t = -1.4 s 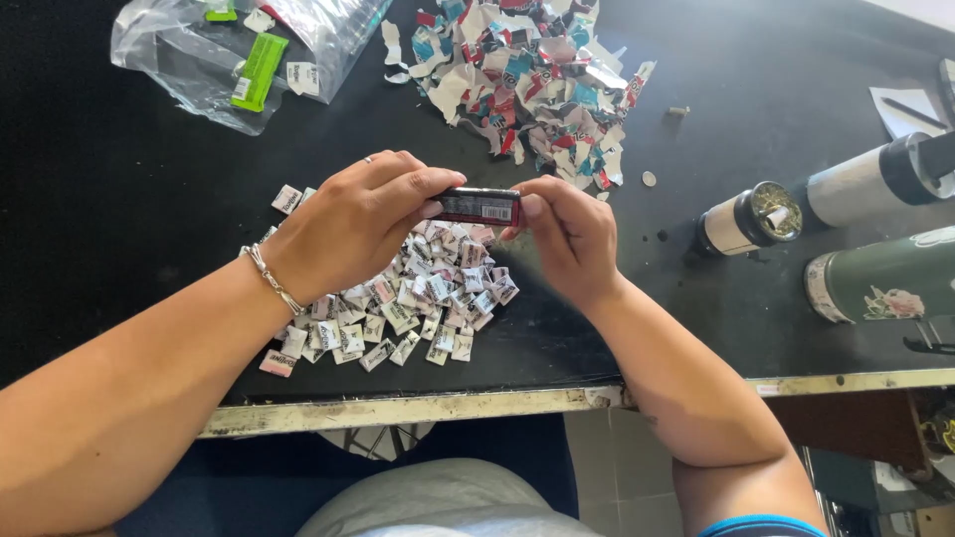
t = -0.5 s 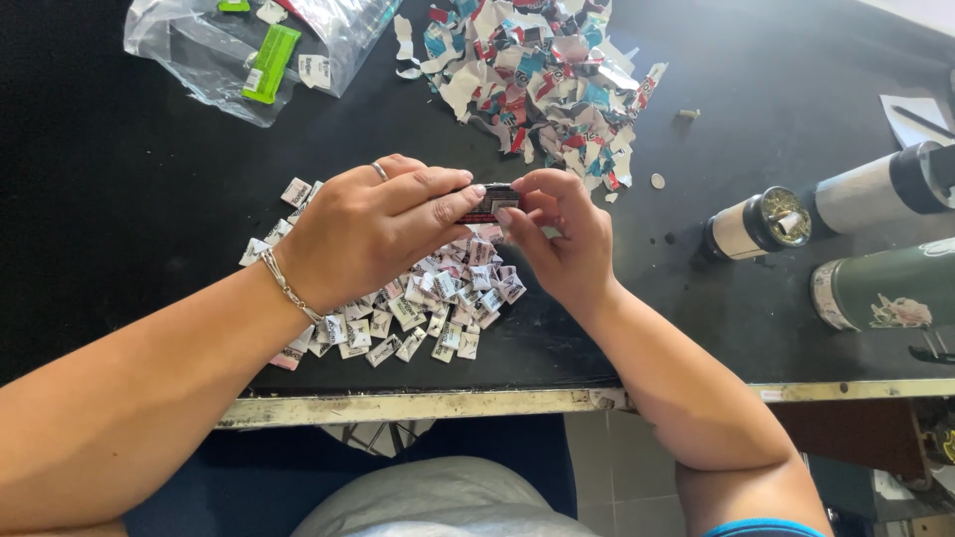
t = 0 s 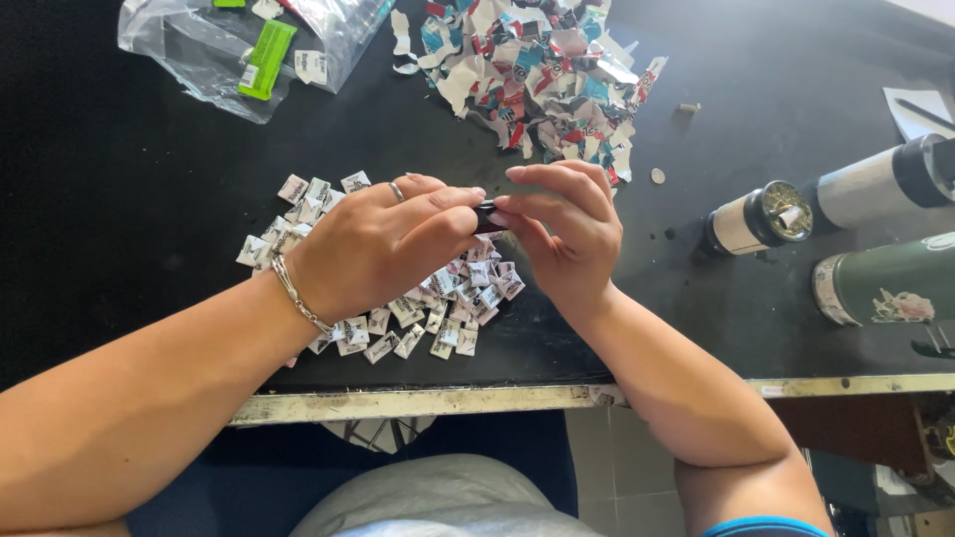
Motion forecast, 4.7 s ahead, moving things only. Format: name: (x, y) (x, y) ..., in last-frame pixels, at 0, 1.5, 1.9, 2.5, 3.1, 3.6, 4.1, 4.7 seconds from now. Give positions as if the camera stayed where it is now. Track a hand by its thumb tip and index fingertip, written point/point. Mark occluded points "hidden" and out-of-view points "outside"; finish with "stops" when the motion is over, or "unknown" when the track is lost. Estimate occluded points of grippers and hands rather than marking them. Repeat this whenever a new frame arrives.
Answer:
black and red gum pack: (486, 215) (475, 218) (475, 217) (464, 200) (469, 197) (475, 215) (433, 140) (459, 201)
left hand: (473, 235)/(481, 223) (480, 228)/(483, 203) (479, 223)/(482, 203) (466, 193)/(475, 179) (453, 186)/(463, 177) (470, 196)/(474, 194) (394, 112)/(408, 119) (457, 186)/(464, 182)
right hand: (496, 206)/(498, 203) (494, 215)/(501, 214) (494, 213)/(504, 217) (492, 214)/(502, 199) (500, 202)/(504, 198) (499, 200)/(504, 197) (498, 217)/(504, 216) (483, 238)/(488, 207)

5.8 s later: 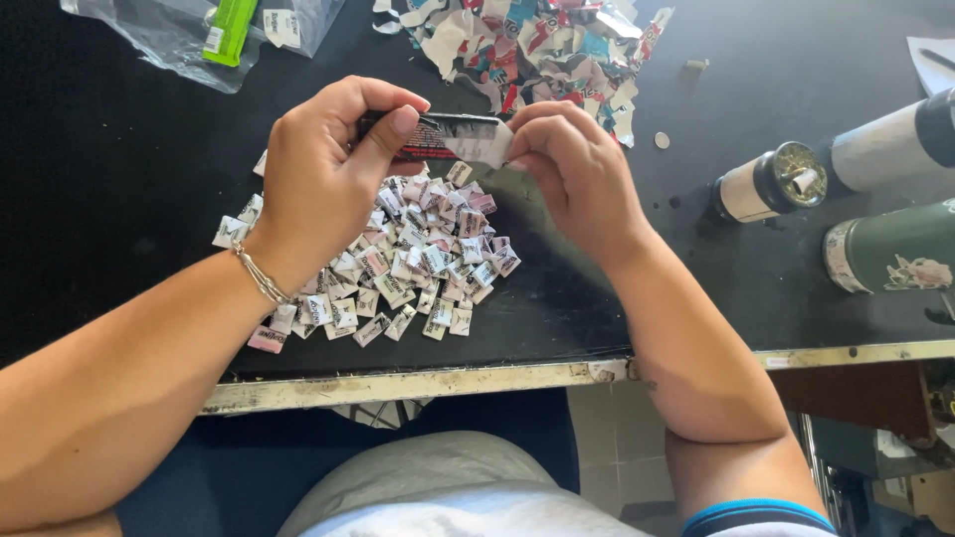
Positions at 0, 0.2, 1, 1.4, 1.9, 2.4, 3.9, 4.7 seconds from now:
black and red gum pack: (440, 137) (449, 128) (460, 151) (470, 181) (465, 173) (463, 168) (479, 154) (460, 131)
left hand: (417, 114)/(424, 112) (417, 111)/(425, 110) (434, 135)/(442, 127) (458, 191)/(465, 155) (459, 194)/(460, 170) (458, 201)/(472, 144) (438, 154)/(448, 174) (342, 55)/(343, 76)
right hand: (523, 143)/(518, 150) (535, 135)/(536, 138) (533, 153)/(527, 139) (532, 166)/(521, 177) (555, 163)/(531, 174) (513, 151)/(505, 152) (517, 140)/(498, 133) (509, 141)/(508, 122)

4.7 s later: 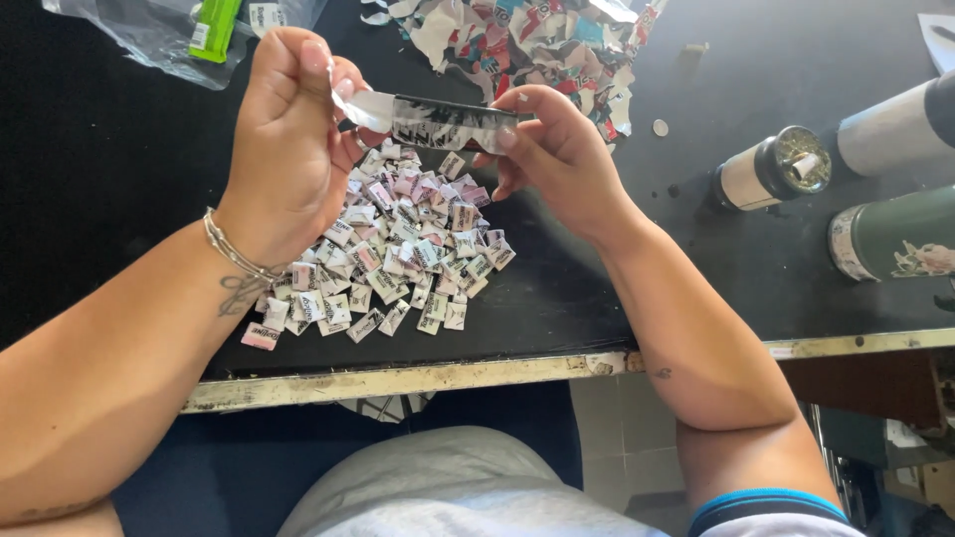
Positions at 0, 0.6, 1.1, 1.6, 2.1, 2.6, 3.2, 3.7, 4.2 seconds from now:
black and red gum pack: (448, 125) (464, 172) (601, 64) (588, 77) (566, 105) (462, 175) (481, 183) (476, 156) (476, 166)
left hand: (324, 50)/(326, 71) (368, 75)/(374, 93) (467, 17)/(455, 50) (578, 56)/(556, 89) (553, 57)/(523, 87) (420, 123)/(409, 123) (440, 166)/(449, 148) (459, 163)/(458, 155) (478, 185)/(473, 155)
right hand: (498, 134)/(498, 114) (447, 202)/(451, 153) (564, 76)/(596, 48) (553, 85)/(584, 78) (558, 100)/(526, 106) (461, 214)/(455, 146) (460, 216)/(485, 160) (490, 163)/(471, 184) (481, 188)/(477, 188)

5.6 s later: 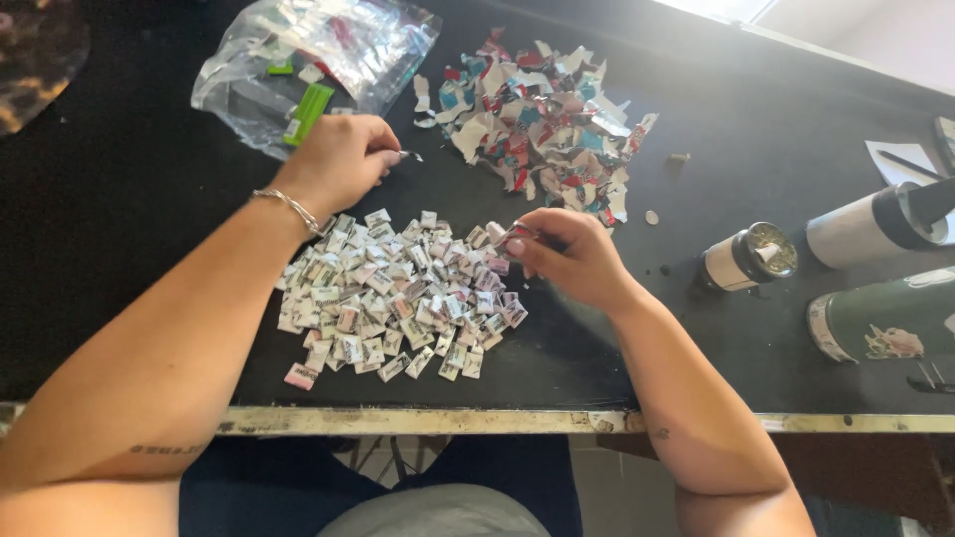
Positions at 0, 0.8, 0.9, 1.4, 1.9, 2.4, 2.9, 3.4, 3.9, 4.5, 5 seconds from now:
black and red gum pack: (510, 236) (503, 252) (500, 256) (498, 237) (498, 225) (497, 228) (499, 236) (524, 201) (521, 263) (516, 280) (583, 213)
left hand: (394, 160)/(396, 153) (487, 231)/(482, 228) (489, 230)/(480, 229) (469, 197)/(468, 216) (490, 231)/(460, 207) (473, 217)/(466, 198) (483, 236)/(483, 229) (474, 209)/(470, 207) (477, 200)/(482, 203) (493, 232)/(488, 236) (459, 257)/(446, 249)
right hand: (513, 242)/(511, 240) (494, 269)/(491, 234) (487, 275)/(491, 229) (472, 254)/(486, 211) (489, 241)/(498, 183) (487, 252)/(494, 235) (488, 255)/(498, 242) (527, 216)/(528, 221) (506, 257)/(500, 223) (494, 244)/(495, 249) (573, 184)/(594, 180)

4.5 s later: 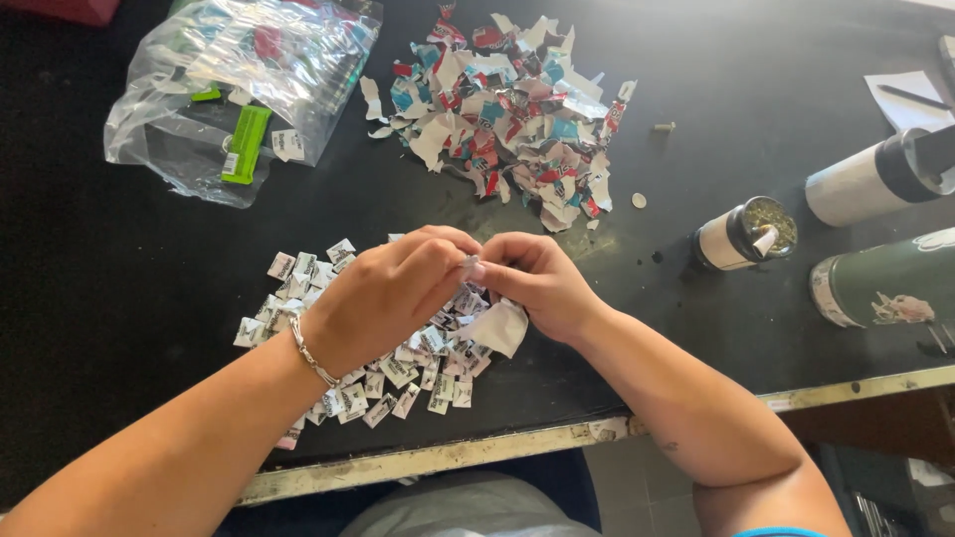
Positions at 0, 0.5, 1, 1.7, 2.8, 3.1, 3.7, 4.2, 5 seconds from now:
black and red gum pack: (495, 310) (563, 215) (551, 221) (537, 236) (482, 263) (467, 252) (452, 250) (472, 250) (467, 261)
left hand: (463, 267)/(457, 273) (430, 295)/(415, 288) (509, 394)/(501, 223) (500, 259)/(510, 153) (471, 246)/(480, 252) (461, 224)/(458, 234) (434, 194)/(447, 216) (480, 263)/(463, 233) (448, 233)/(462, 237)
right hand: (468, 270)/(471, 273) (548, 186)/(571, 178) (542, 173)/(547, 193) (548, 167)/(543, 195) (498, 268)/(504, 257) (478, 269)/(492, 243) (472, 268)/(467, 279) (491, 252)/(492, 255) (473, 274)/(480, 231)

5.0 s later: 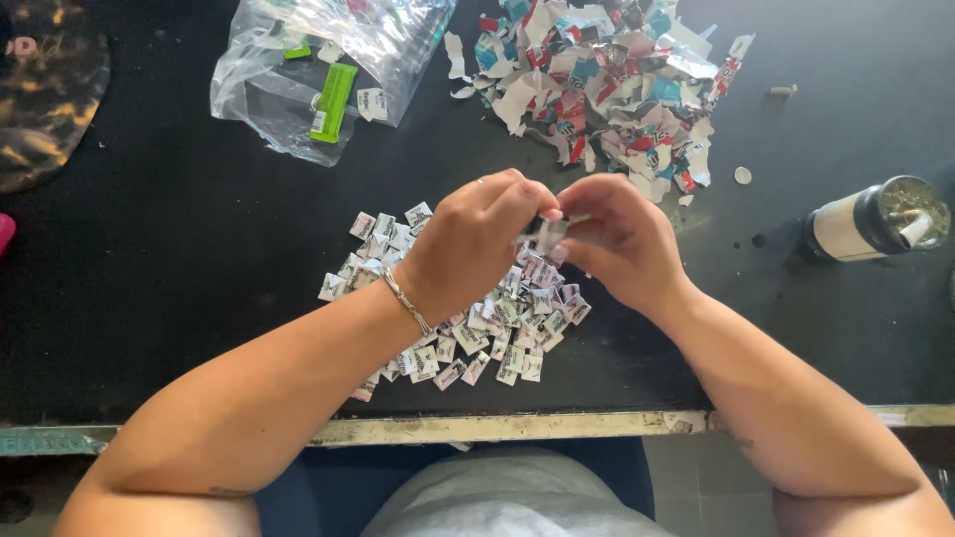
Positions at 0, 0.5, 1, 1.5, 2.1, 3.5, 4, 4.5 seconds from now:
black and red gum pack: (549, 234) (534, 218) (526, 223) (524, 217) (516, 214) (565, 223) (583, 218) (603, 216)
left hand: (532, 204)/(547, 209) (526, 182)/(536, 185) (528, 176)/(528, 177) (520, 168)/(531, 184) (498, 153)/(511, 165) (573, 230)/(563, 210) (550, 226)/(580, 223) (567, 223)/(564, 212)
right hand: (554, 248)/(564, 203) (559, 247)/(560, 262) (538, 260)/(556, 225) (555, 249)/(545, 258) (555, 267)/(550, 275) (589, 219)/(589, 209) (619, 201)/(604, 193) (624, 204)/(613, 197)

